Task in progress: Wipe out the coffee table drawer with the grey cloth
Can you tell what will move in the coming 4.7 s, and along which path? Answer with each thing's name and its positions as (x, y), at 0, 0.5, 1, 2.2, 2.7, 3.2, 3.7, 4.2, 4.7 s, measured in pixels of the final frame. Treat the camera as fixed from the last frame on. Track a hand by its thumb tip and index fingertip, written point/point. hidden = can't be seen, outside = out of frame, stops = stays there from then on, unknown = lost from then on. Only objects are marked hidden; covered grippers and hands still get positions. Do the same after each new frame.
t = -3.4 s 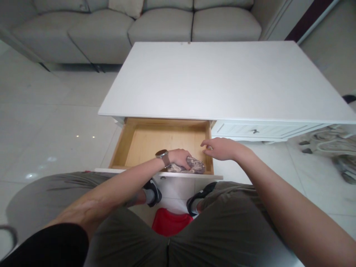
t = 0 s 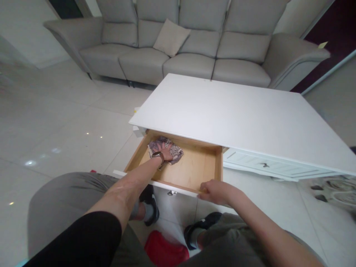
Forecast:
grey patterned cloth: (166, 151) (196, 158) (202, 160) (173, 154) (168, 154) (163, 153) (157, 152) (161, 153) (164, 153)
left hand: (173, 160)/(171, 144) (203, 168)/(202, 154) (202, 171)/(210, 156) (173, 168)/(178, 148) unknown
right hand: (201, 196)/(203, 192) (194, 198)/(192, 192) stops

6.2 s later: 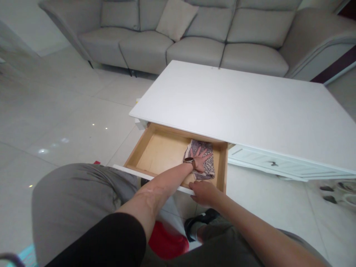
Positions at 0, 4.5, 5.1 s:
right hand: (192, 196)/(190, 188) (211, 171)/(214, 168) (208, 173)/(210, 170)

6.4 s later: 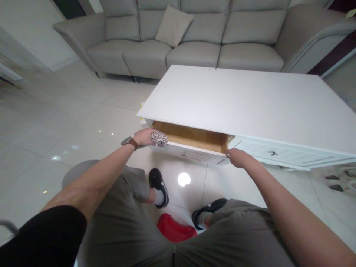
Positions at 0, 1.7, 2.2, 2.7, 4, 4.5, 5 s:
grey patterned cloth: (157, 138) (143, 130) hidden hidden (172, 144) (220, 154) (208, 151)
left hand: (157, 145)/(160, 134) (147, 133)/(143, 129) unknown
right hand: (233, 158)/(226, 156) (223, 163)/(222, 156) (222, 163)/(221, 156) (222, 163)/(221, 156) (224, 160)/(222, 154) (234, 150)/(226, 144) (208, 158)/(206, 144)

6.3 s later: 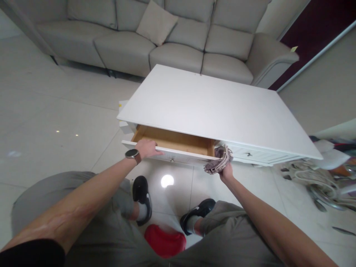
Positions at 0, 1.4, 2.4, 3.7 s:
grey patterned cloth: (219, 159) (178, 156) (147, 146) (174, 156)
left hand: (166, 152)/(154, 151) (148, 151)/(157, 136) (155, 153)/(158, 141) (172, 155)/(168, 151)
right hand: (220, 156)/(217, 154) (186, 165)/(184, 148) (208, 157)/(208, 157) (200, 156)/(199, 153)

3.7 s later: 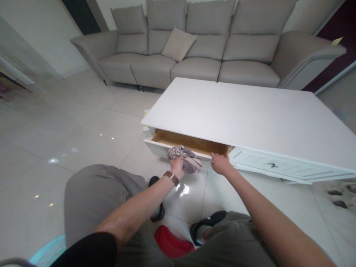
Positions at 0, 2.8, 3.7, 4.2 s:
grey patterned cloth: (185, 159) hidden hidden (146, 152)
right hand: (212, 162)/(211, 158) (216, 155)/(217, 161) (223, 159)/(221, 163) (222, 161)/(218, 161)

